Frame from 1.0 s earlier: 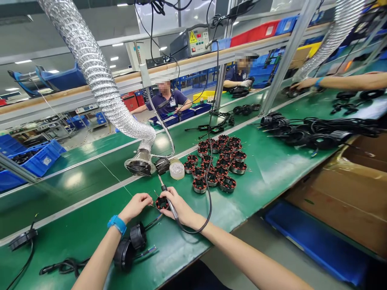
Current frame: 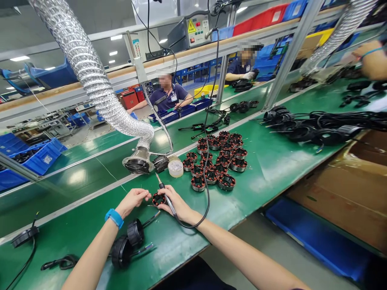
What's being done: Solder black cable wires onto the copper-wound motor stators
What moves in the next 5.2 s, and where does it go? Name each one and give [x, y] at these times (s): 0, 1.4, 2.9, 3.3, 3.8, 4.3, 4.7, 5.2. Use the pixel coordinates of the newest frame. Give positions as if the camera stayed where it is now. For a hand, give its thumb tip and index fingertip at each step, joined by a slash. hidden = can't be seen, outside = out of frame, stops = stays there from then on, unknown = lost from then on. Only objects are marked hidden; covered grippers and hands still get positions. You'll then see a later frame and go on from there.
soldering iron: [167, 199] [157, 198] [151, 194] [152, 194] [150, 194] [151, 195] [152, 196] [163, 188]
copper-wound motor stator: [159, 199] [150, 202] hidden hidden hidden hidden hidden [149, 202]
black motor housing with cable: [135, 233] [133, 222] [140, 215] [139, 219] [137, 224] [137, 222] [136, 220] [130, 219]
thin solder wire: [112, 176] [106, 181] [114, 184] [121, 189] [110, 180] [108, 178] [109, 178] [103, 182]
left hand: [151, 191]/[151, 198] [139, 201]/[139, 198] [143, 199]/[142, 203] [143, 198]/[141, 201] [145, 202]/[145, 207] [145, 199]/[144, 205] [143, 198]/[142, 202] [137, 195]/[137, 199]
right hand: [159, 206]/[158, 194] [152, 207]/[148, 197] [144, 200]/[142, 191] [143, 200]/[143, 190] [144, 197]/[140, 191] [145, 198]/[142, 192] [146, 196]/[143, 191] [154, 182]/[150, 177]

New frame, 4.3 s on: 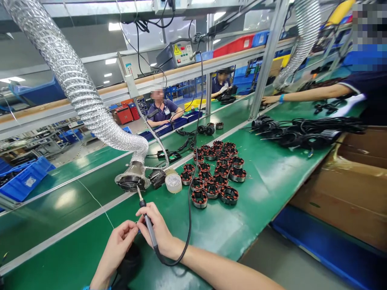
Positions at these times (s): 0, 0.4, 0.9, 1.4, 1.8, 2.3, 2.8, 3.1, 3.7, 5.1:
soldering iron: [148, 220] [149, 220] [160, 209] [157, 212] [156, 218] [156, 217] [157, 216] [156, 218] [141, 225] [145, 221]
black motor housing with cable: [131, 259] [129, 257] [123, 254] [123, 254] [124, 255] [124, 254] [124, 256] [124, 255] [124, 256] [119, 255]
thin solder wire: [97, 201] [97, 201] [91, 206] stops
left hand: [140, 225]/[139, 232] [138, 224]/[137, 230] [131, 220]/[131, 225] [132, 225]/[133, 229] [132, 225]/[132, 230] [132, 225]/[133, 230] [132, 225]/[133, 230] [131, 225]/[133, 230] [133, 225]/[133, 232] [132, 226]/[129, 235]
right hand: [140, 224]/[136, 216] [141, 222]/[137, 215] [150, 203]/[145, 197] [149, 208]/[143, 214] [145, 215]/[140, 222] [146, 215]/[140, 220] [147, 214]/[142, 219] [145, 215]/[138, 217] [136, 223]/[125, 215] [137, 225]/[129, 212]

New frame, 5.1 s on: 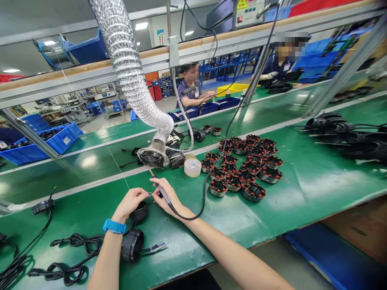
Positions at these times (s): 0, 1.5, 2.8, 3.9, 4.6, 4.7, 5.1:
soldering iron: [163, 192] [176, 192] [165, 192] [159, 198] [164, 198] [164, 196] [169, 196]
right hand: [155, 193]/[149, 181] [167, 187]/[161, 191] [158, 190]/[153, 179] [157, 197]/[147, 189] [160, 201]/[153, 187] [159, 200]/[153, 186] [160, 204]/[158, 185]

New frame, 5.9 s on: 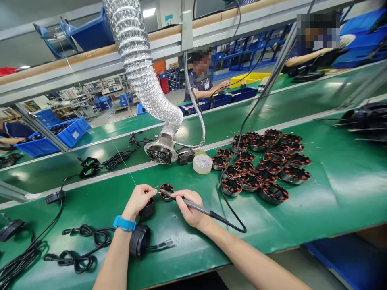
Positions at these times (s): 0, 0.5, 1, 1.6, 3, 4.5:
soldering iron: [189, 203] [185, 202] [187, 197] [173, 191] [176, 191] [243, 198]
copper-wound motor stator: [167, 192] [167, 192] [167, 192] [167, 192] [169, 190] [158, 186]
black motor housing with cable: [147, 209] [146, 209] [147, 208] [147, 210] [148, 206] [134, 188]
thin solder wire: [126, 164] [125, 165] [126, 164] [125, 165] [126, 165] [126, 188]
left hand: [159, 190]/[156, 195] [159, 189]/[156, 194] [159, 189]/[156, 194] [161, 189]/[157, 196] [164, 188]/[159, 192] [159, 239]/[155, 239]
right hand: [177, 195]/[172, 198] [174, 196]/[168, 199] [178, 191]/[172, 193] [164, 197]/[162, 180] [166, 197]/[165, 180] [237, 195]/[226, 183]

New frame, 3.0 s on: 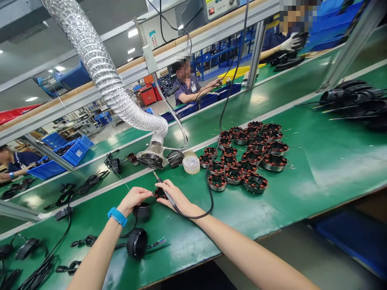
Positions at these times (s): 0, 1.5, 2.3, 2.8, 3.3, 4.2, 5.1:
soldering iron: [167, 193] [218, 191] [187, 206] [180, 202] stops
copper-wound motor stator: [161, 193] [148, 190] stops
black motor housing with cable: [142, 211] [130, 196] stops
black motor housing with cable: [137, 242] [140, 240] [147, 241] stops
thin solder wire: [119, 176] [121, 196] [116, 185] [120, 175] [123, 174] [122, 174] [119, 174]
left hand: [154, 192]/[152, 197] [153, 239]/[150, 240] [159, 197]/[159, 197] [168, 205]/[167, 210] [163, 197]/[163, 203] [167, 195]/[166, 200] [168, 206]/[167, 211]
right hand: [159, 200]/[155, 185] [214, 189]/[203, 180] [177, 214]/[173, 196] [172, 208]/[168, 193] stops

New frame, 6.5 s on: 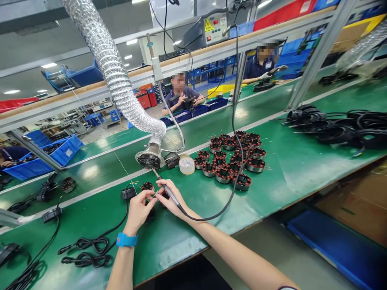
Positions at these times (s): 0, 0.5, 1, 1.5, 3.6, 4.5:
soldering iron: [168, 191] [170, 190] [171, 192] [169, 193] [169, 197] [176, 192]
black motor housing with cable: [149, 211] [150, 213] [151, 215] [150, 222] hidden [144, 213]
left hand: [157, 198]/[155, 194] [157, 200]/[159, 199] [157, 198]/[157, 200] [158, 199]/[157, 200] [164, 193]/[162, 193] [155, 192]/[154, 196]
right hand: [157, 195]/[156, 184] [159, 195]/[159, 183] [158, 196]/[159, 184] [159, 198]/[158, 187] [161, 195]/[159, 188] [167, 190]/[163, 194]

